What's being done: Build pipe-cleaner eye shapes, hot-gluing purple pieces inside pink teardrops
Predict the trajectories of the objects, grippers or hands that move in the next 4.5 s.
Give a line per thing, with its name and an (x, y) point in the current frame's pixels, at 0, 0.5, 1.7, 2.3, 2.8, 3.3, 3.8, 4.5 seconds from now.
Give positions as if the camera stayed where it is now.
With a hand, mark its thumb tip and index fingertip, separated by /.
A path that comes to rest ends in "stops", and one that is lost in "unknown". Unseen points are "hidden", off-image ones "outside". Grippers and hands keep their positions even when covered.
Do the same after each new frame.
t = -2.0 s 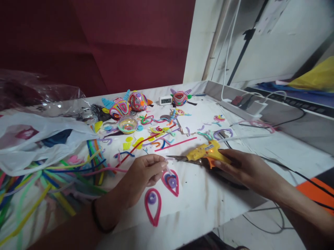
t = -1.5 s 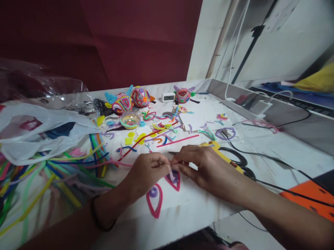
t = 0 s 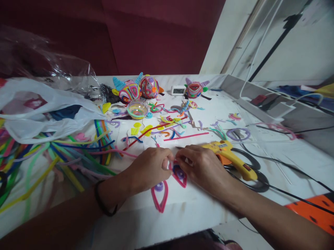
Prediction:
left hand: (164, 170)/(173, 165) (163, 169)/(172, 165) (165, 170)/(171, 170) (164, 170)/(166, 172) (164, 170)/(164, 172) (167, 169)/(164, 172) (167, 170)/(173, 169) (168, 169)/(179, 166)
right hand: (181, 159)/(177, 163) (181, 158)/(179, 165) (182, 163)/(183, 170) (181, 166)/(182, 170) (181, 167)/(181, 170) (185, 167)/(183, 171) (192, 170)/(187, 174) (190, 171)/(185, 173)

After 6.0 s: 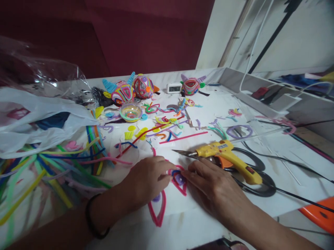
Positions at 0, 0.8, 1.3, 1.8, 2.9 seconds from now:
right hand: (189, 178)/(182, 179) (215, 177)/(202, 174) (241, 171)/(236, 164) (235, 161)/(236, 167) unknown

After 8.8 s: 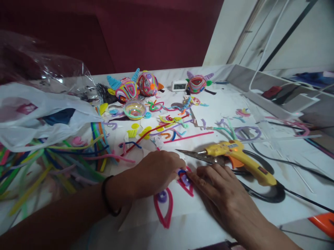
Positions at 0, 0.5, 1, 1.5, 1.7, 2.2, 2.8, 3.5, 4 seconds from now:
left hand: (177, 172)/(179, 176) (176, 174)/(179, 176) (174, 173)/(180, 175) (174, 172)/(181, 176) (174, 173)/(180, 176) (173, 172)/(179, 174) (174, 174)/(182, 176) (173, 172)/(176, 182) (171, 174)/(174, 180)
right hand: (200, 185)/(188, 176) (201, 185)/(190, 178) (199, 183)/(188, 179) (198, 184)/(187, 177) (203, 183)/(192, 170) (203, 183)/(194, 167) (205, 183)/(196, 167) (200, 186)/(188, 171) (202, 191)/(185, 173)

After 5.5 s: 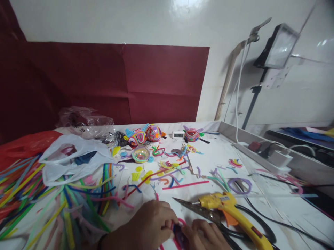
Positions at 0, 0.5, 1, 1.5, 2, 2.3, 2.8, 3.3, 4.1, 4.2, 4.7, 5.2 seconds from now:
left hand: (167, 233)/(173, 236) (168, 232)/(165, 235) (172, 229)/(171, 239) (174, 228)/(176, 236) (173, 229)/(178, 235) (170, 230)/(178, 232) (170, 230)/(180, 230) (171, 230)/(182, 228) (169, 209)/(173, 216) (171, 206)/(174, 214) (164, 216)/(169, 222) (155, 237)/(161, 236)

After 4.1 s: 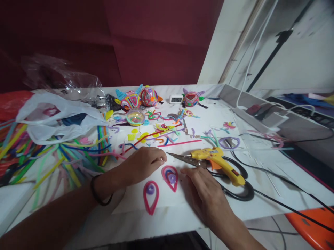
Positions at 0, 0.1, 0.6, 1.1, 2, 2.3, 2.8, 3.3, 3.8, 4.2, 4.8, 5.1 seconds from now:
left hand: (161, 160)/(164, 165) (163, 158)/(166, 163) (156, 165)/(160, 169) (148, 179)/(154, 178) (163, 168)/(169, 171) (164, 168)/(169, 171) (167, 171)/(172, 174) (164, 173)/(175, 175) (165, 174)/(175, 176) (165, 174)/(174, 177) (165, 172)/(174, 173) (165, 173)/(172, 172)
right hand: (191, 180)/(181, 174) (191, 181)/(182, 177) (199, 203)/(188, 199) (202, 213)/(194, 212) (204, 215)/(195, 210) (196, 209)/(188, 199) (190, 190)/(180, 178) (184, 192)/(177, 179) (181, 188)/(173, 174) (181, 189)/(172, 175) (184, 187)/(174, 177) (186, 191)/(179, 187)

